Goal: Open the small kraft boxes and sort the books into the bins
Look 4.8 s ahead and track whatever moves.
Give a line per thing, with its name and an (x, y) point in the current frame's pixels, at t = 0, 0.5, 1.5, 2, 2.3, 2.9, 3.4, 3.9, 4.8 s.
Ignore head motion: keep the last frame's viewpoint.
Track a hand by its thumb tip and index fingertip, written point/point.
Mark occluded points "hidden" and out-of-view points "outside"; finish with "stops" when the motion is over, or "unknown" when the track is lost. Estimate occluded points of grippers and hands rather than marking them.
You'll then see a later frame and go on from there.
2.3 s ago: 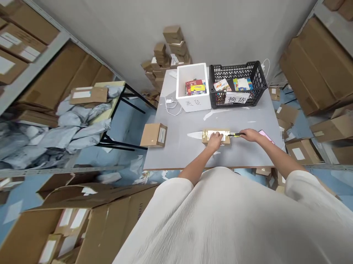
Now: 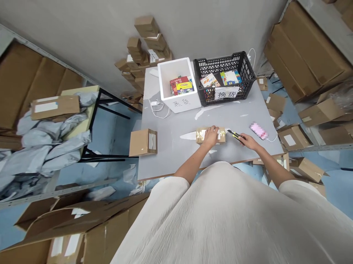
black and yellow utility knife: (237, 136) (234, 139) (243, 131) (228, 129) (215, 127) (221, 132) (228, 129) (226, 129) (232, 131)
left hand: (216, 135)/(219, 129) (218, 136)/(221, 128) (217, 135)/(219, 128) (215, 141)/(214, 133) (207, 142)/(208, 138) (211, 138)/(209, 130) (224, 140)/(218, 129) (211, 142)/(216, 131) (214, 142)/(219, 135)
right hand: (237, 136)/(238, 140) (235, 142)/(233, 138) (242, 133)/(242, 129) (229, 133)/(229, 130) (217, 131)/(216, 128) (221, 136)/(221, 135) (226, 130)/(227, 130) (224, 130)/(225, 131) (233, 133)/(232, 132)

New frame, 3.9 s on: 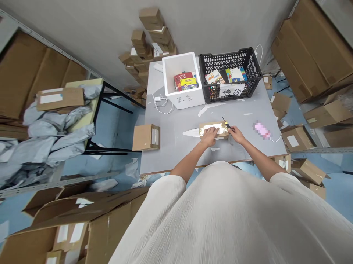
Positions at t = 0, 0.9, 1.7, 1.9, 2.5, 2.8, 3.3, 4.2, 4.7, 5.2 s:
black and yellow utility knife: (229, 127) (236, 130) (239, 138) (240, 135) (234, 136) (235, 136) (235, 133) (243, 132) (245, 136) hidden
left hand: (214, 140)/(219, 129) (216, 140)/(222, 133) (217, 140)/(222, 131) (219, 135)/(221, 125) (216, 132)/(220, 125) (218, 130)/(220, 124) (218, 131)/(220, 125) (208, 141)/(202, 131) (204, 127)/(200, 122) (205, 122)/(202, 121)
right hand: (227, 128)/(229, 130) (236, 132)/(235, 131) (236, 138)/(239, 141) (237, 134)/(240, 136) (236, 139)/(232, 135) (236, 139)/(233, 134) (236, 136)/(234, 131) (243, 137)/(244, 134) (244, 139)/(246, 137) (235, 130)/(234, 127)

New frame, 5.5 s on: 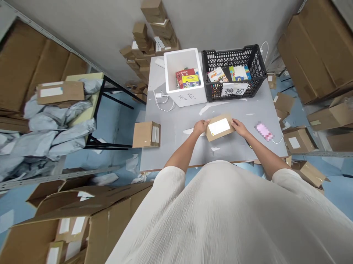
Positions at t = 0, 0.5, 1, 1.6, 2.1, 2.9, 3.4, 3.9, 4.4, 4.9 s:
small taped kraft box with white labels: (220, 127) (221, 132) (220, 131) (221, 134) (221, 130) (220, 129) (220, 128) (220, 129) (217, 129) (217, 128)
black and yellow utility knife: hidden hidden (246, 135) hidden hidden (245, 137) (246, 130) (228, 122) (220, 127) (219, 126)
left hand: (209, 120)/(207, 125) (211, 129)/(205, 125) (215, 142)/(206, 130) (209, 132)/(208, 132) (215, 134)/(215, 127) (219, 134)/(217, 128) (219, 134)/(218, 128) (215, 135)/(218, 129) (212, 140)/(217, 132) (212, 140)/(217, 132)
right hand: (230, 122)/(229, 120) (232, 128)/(230, 128) (231, 141)/(231, 129) (232, 131)/(233, 129) (230, 128)/(232, 127) (244, 143)/(248, 139) (245, 136)/(248, 133) (230, 126)/(228, 124) (222, 128)/(222, 126) (222, 127)/(221, 125)

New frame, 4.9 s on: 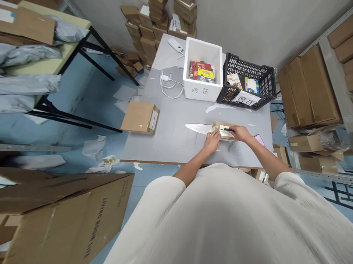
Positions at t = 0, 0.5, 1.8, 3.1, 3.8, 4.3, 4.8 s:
black and yellow utility knife: (228, 130) (228, 128) (251, 132) (247, 139) (240, 136) (245, 144) (243, 139)
left hand: (217, 141)/(222, 135) (217, 142)/(222, 135) (219, 140)/(222, 133) (226, 141)/(228, 135) (224, 143)/(227, 136) (225, 141)/(228, 135) (223, 133)/(227, 129)
right hand: (230, 131)/(228, 130) (229, 130)/(228, 130) (254, 134)/(251, 134) (247, 142)/(244, 141) (241, 138)/(240, 139) (242, 144)/(243, 147) (244, 140)/(241, 139)

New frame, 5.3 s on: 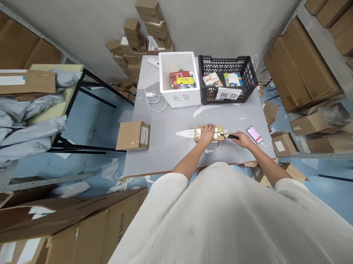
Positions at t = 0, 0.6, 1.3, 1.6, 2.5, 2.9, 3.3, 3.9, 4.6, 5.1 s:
small taped kraft box with white labels: (209, 134) (209, 134) (209, 134) (209, 134) (210, 132) (210, 131) (207, 132) (202, 137) stops
black and yellow utility knife: (231, 136) (229, 135) (233, 132) (221, 128) (219, 133) (224, 131) (225, 130) (222, 139) (224, 133) (222, 133)
left hand: (212, 133)/(216, 126) (211, 136)/(216, 126) (213, 136)/(214, 128) (210, 142)/(209, 134) (207, 135)/(208, 130) (218, 137)/(212, 127) (215, 141)/(214, 128) (209, 144)/(212, 135) stops
right hand: (233, 139)/(229, 135) (230, 138)/(228, 134) (234, 135)/(233, 131) (224, 131)/(222, 127) (218, 136)/(219, 135) (223, 132)/(225, 132) (223, 131)/(226, 130) (218, 136)/(221, 138) (224, 135)/(225, 135) (222, 136)/(223, 135)

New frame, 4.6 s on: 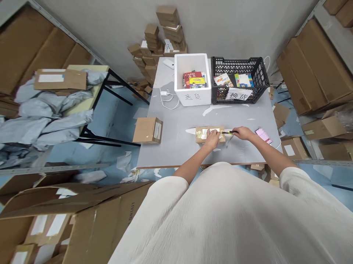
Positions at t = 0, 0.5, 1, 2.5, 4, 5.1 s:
black and yellow utility knife: (232, 132) (230, 132) (235, 137) (236, 134) (231, 137) (243, 136)
left hand: (217, 142)/(220, 135) (217, 143)/(220, 135) (217, 143)/(220, 136) (216, 134)/(220, 127) (218, 134)/(221, 127) (213, 141)/(213, 132)
right hand: (233, 134)/(233, 134) (231, 135)/(231, 134) (232, 140)/(236, 140) (235, 134)/(235, 136) (232, 140)/(231, 136) (243, 139)/(243, 137)

